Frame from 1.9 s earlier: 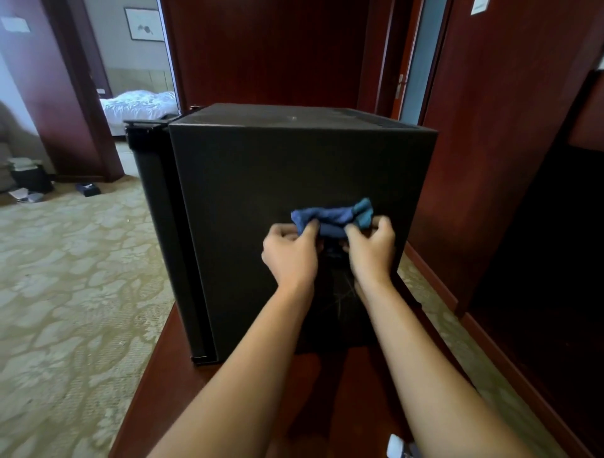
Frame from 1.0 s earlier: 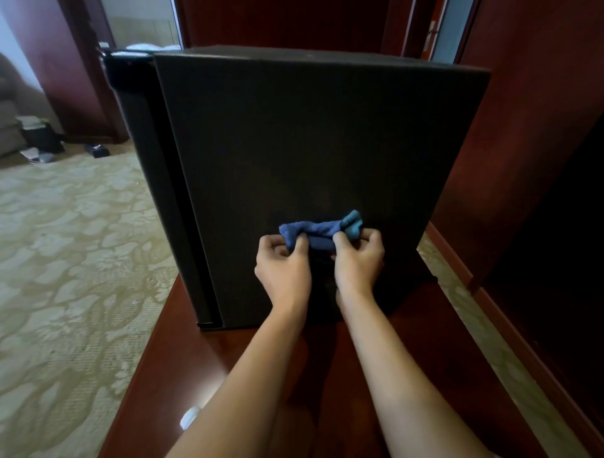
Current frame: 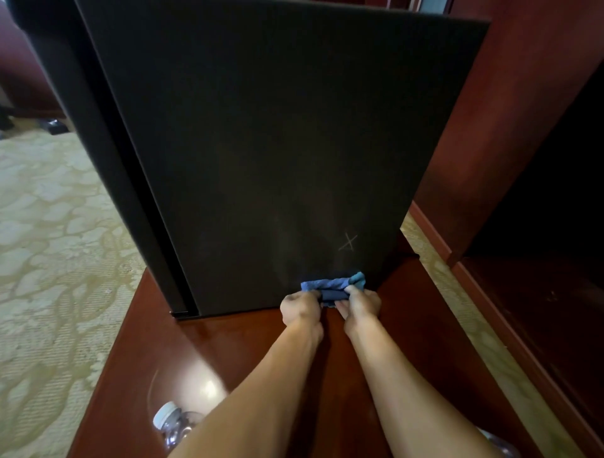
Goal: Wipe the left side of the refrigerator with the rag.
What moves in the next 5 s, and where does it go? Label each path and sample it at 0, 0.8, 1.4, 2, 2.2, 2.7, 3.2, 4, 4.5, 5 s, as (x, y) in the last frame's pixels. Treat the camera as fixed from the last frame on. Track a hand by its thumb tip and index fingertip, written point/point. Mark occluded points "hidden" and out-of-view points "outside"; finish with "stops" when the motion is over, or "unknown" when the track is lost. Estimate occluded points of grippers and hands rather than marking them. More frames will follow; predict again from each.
blue rag: (332, 288) (338, 273) (342, 99) (274, 253) (275, 282) (242, 300) (260, 285) (341, 246) (370, 249) (362, 277)
left hand: (320, 295)/(317, 293) (323, 279)/(319, 278) (311, 114)/(304, 120) (256, 258)/(250, 261) (258, 290)/(255, 289) (226, 306)/(225, 302) (242, 287)/(236, 285) (324, 250)/(320, 251) (358, 251)/(353, 250) (349, 280)/(350, 278)
right hand: (343, 293)/(345, 287) (349, 271)/(357, 270) (364, 112)/(377, 110) (292, 247)/(304, 247) (287, 280)/(294, 277) (258, 299)/(268, 293) (275, 285)/(279, 277) (362, 244)/(367, 240) (390, 247)/(385, 240) (379, 275)/(376, 267)

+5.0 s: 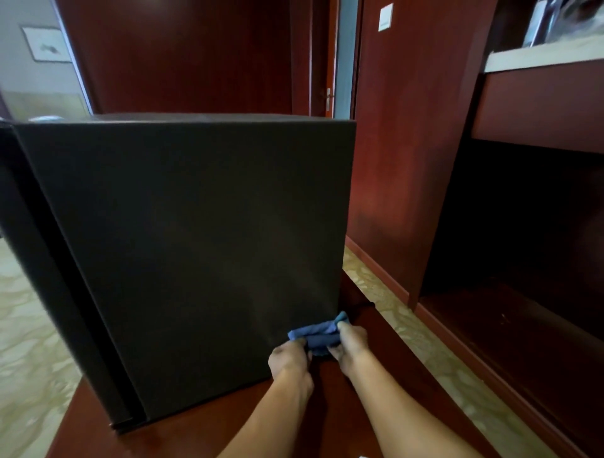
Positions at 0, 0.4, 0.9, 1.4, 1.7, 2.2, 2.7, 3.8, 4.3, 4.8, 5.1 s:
blue rag: (318, 335) (319, 236) (298, 119) (141, 140) (81, 126) outside outside (148, 110) (187, 112) (251, 112) (253, 112)
left hand: (306, 342)/(305, 340) (298, 244)/(295, 250) (266, 129)/(264, 138) (83, 131)/(56, 125) (27, 127)/(9, 103) outside outside (111, 112)/(133, 114) (158, 136)/(195, 99) (243, 134)/(262, 97) (248, 123)/(265, 96)
right hand: (335, 330)/(331, 323) (338, 231)/(338, 229) (324, 118)/(335, 114) (187, 140)/(204, 138) (113, 143)/(150, 106) outside/(43, 26) outside (146, 134)/(166, 128) (175, 138)/(203, 107) (250, 126)/(269, 99) (256, 123)/(270, 104)

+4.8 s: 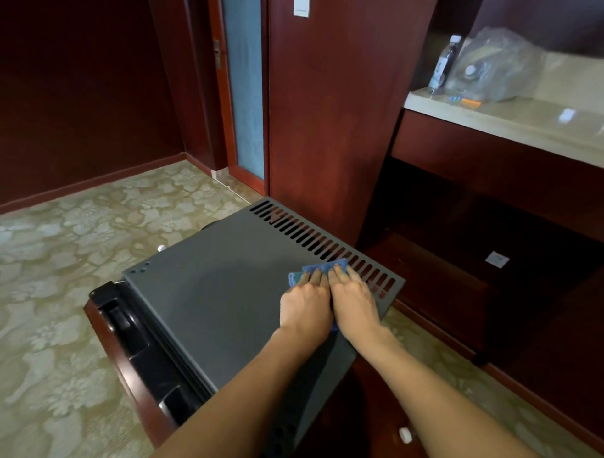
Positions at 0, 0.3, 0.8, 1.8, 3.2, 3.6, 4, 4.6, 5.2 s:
blue rag: (321, 276) (303, 257) (255, 228) (290, 237) (168, 296) (147, 276) (129, 268) (130, 302) (156, 292)
left hand: (332, 308)/(327, 261) (312, 278)/(311, 241) (261, 248)/(257, 216) (289, 248)/(295, 235) (174, 329)/(169, 278) (148, 307)/(147, 261) (115, 287)/(123, 262) (125, 333)/(128, 300) (163, 328)/(152, 280)
right hand: (330, 294)/(329, 258) (314, 272)/(312, 241) (263, 240)/(262, 216) (299, 245)/(299, 234) (181, 338)/(179, 283) (156, 317)/(158, 264) (125, 299)/(131, 255) (141, 316)/(140, 289) (166, 305)/(167, 275)

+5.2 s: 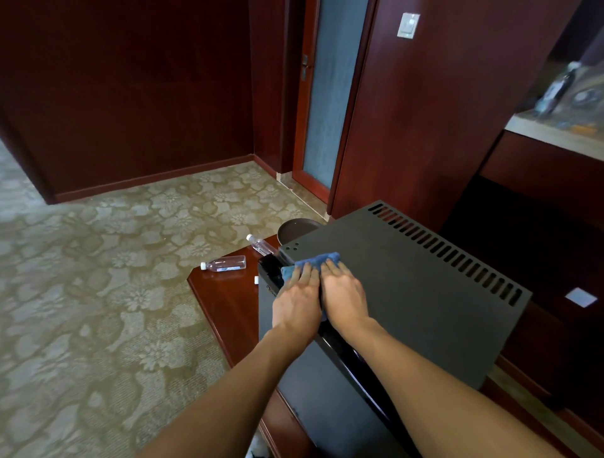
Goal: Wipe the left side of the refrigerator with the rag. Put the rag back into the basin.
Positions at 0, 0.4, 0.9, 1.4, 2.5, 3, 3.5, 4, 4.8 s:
blue rag: (314, 267) (329, 230) (354, 220) (333, 213) (272, 183) (275, 187) (278, 221) (286, 240) (286, 241)
left hand: (322, 298)/(314, 257) (326, 248)/(330, 220) (347, 221)/(341, 208) (327, 210)/(332, 207) (263, 180)/(271, 178) (269, 173)/(273, 175) (275, 212)/(277, 211) (283, 229)/(281, 229) (277, 227)/(278, 229)
right hand: (321, 280)/(320, 255) (335, 235)/(335, 219) (360, 220)/(367, 210) (342, 207)/(361, 212) (276, 185)/(280, 180) (290, 193)/(286, 185) (284, 221)/(288, 220) (294, 239)/(299, 242) (296, 242)/(301, 245)

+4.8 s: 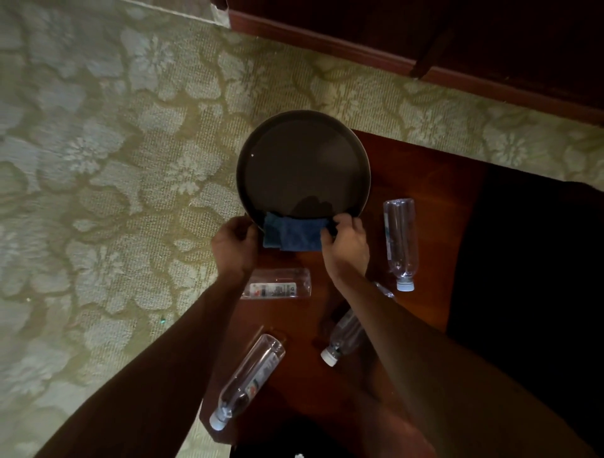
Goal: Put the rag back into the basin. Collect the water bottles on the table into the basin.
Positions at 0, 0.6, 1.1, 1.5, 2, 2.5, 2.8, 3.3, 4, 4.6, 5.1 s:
clear plastic bottle with white cap: (272, 284) (272, 284) (259, 285) (258, 298) (275, 290) (308, 183) (283, 150) (258, 152) (257, 158) (255, 158) (252, 157)
clear plastic bottle with white cap: (249, 380) (249, 380) (245, 382) (254, 378) (241, 352) (222, 240) (243, 202) (258, 196) (264, 195) stops
left hand: (252, 224)/(253, 220) (237, 335)/(247, 341) (237, 377)/(255, 377) (239, 370)/(249, 381) (240, 344)/(212, 343) (242, 238)/(207, 236) (258, 205)/(217, 181) (270, 205)/(236, 177) (276, 201)/(242, 176) (279, 202)/(245, 175) (278, 205)/(243, 179)
right hand: (325, 227)/(333, 218) (279, 290)/(282, 293) (245, 310)/(241, 278) (244, 318)/(250, 287) (254, 298)/(264, 269) (297, 199)/(327, 159) (276, 164)/(291, 125) (254, 169)/(257, 130) (270, 171)/(253, 121) (263, 173)/(254, 138) (262, 173)/(254, 140)

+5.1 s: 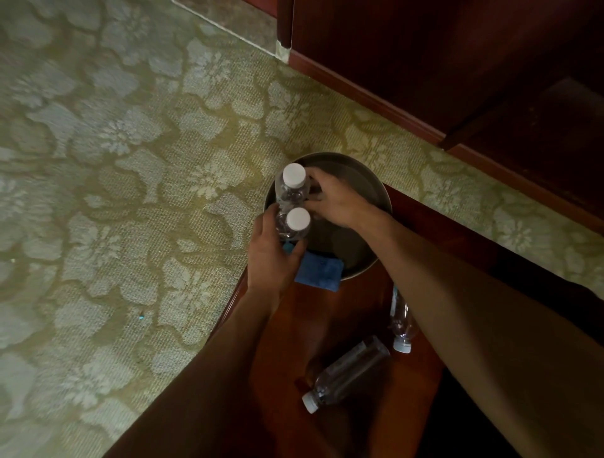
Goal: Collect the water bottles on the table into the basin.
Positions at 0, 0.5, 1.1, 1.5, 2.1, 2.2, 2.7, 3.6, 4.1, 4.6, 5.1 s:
clear plastic bottle with white cap: (347, 372) (347, 372) (347, 372) (344, 359) (366, 323) (380, 304) (366, 179) (319, 156) (312, 158) (311, 164) (310, 164)
clear plastic bottle with pale blue cap: (403, 316) (403, 316) (403, 316) (411, 303) (439, 285) (452, 289) (460, 207) (387, 171) (380, 175) (374, 170) (358, 157)
left hand: (304, 237)/(278, 204) (306, 247)/(274, 207) (328, 349)/(317, 337) (341, 408)/(325, 365) (374, 376)/(357, 344) (393, 361)/(372, 319) (412, 167)/(369, 148) (335, 147)/(325, 126) (327, 152)/(318, 131) (325, 158)/(317, 137) (327, 158)/(316, 139)
right hand: (296, 203)/(295, 171) (308, 207)/(310, 174) (406, 290)/(405, 274) (390, 339)/(416, 328) (448, 311)/(457, 307) (463, 298)/(473, 293) (465, 206)/(479, 198) (385, 165)/(397, 145) (377, 171)/(388, 154) (374, 164)/(382, 147) (359, 152)/(364, 133)

